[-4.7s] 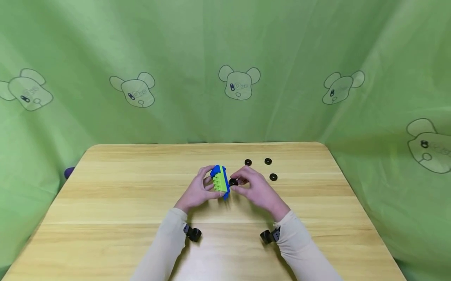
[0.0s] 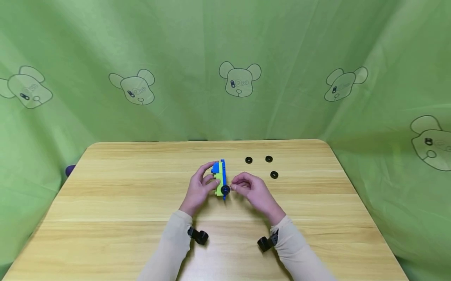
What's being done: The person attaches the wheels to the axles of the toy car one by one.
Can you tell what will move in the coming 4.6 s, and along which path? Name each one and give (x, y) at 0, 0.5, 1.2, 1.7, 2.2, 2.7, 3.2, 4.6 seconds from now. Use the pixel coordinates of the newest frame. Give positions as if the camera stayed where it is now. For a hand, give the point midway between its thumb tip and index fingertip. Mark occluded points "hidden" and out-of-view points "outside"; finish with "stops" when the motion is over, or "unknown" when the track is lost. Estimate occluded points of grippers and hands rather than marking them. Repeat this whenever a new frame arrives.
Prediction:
green and blue toy car: (221, 179) (219, 181) (218, 183) (219, 184) (218, 184) (218, 185) (219, 185) (222, 189)
black toy wheel: (225, 190) (224, 192) (223, 194) (224, 195) (223, 195) (223, 197) (224, 197) (226, 199)
black toy wheel: (274, 175) (274, 175) (274, 175) (274, 174) (269, 172) (258, 171) (240, 174) (226, 177)
right hand: (243, 183) (273, 169) (283, 172) (284, 173) (278, 171) (268, 170) (250, 173) (237, 177)

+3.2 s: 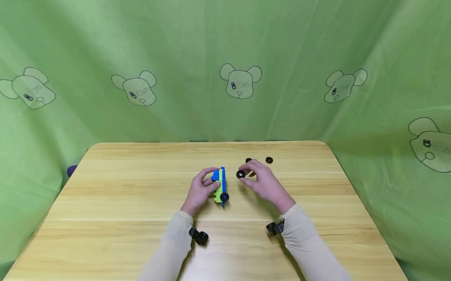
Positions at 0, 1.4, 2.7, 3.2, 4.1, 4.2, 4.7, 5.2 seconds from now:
black toy wheel: (240, 174) (226, 177) stops
right hand: (251, 174) (237, 177) stops

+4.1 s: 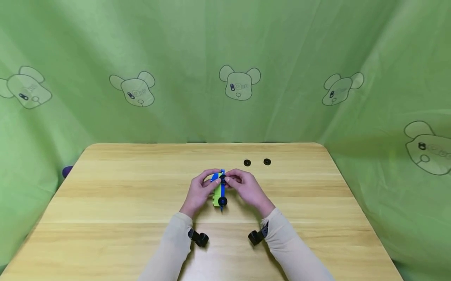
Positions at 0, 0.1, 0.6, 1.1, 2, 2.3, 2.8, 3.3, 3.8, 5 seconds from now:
green and blue toy car: (219, 190) (219, 190) (219, 190) (220, 191) (219, 189) (219, 188) (217, 181) (214, 176) (214, 176) (217, 175)
black toy wheel: (223, 201) (222, 202) (221, 201) (223, 202) (223, 201) (224, 199) (224, 190) (223, 181) (222, 178) (227, 168)
black toy wheel: (223, 179) (222, 179) (223, 179) (224, 180) (223, 178) (223, 176) (218, 168) (213, 163) stops
left hand: (232, 175) (232, 175) (231, 175) (233, 175) (231, 176) (229, 175) (224, 171) (220, 167) (219, 167) (224, 173)

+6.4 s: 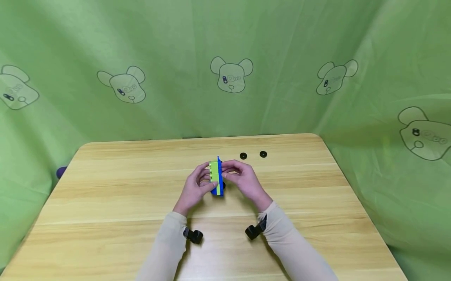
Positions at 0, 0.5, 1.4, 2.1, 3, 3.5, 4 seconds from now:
right hand: (232, 169) (234, 171) (255, 155) (252, 155) (254, 158) (253, 158) (250, 160)

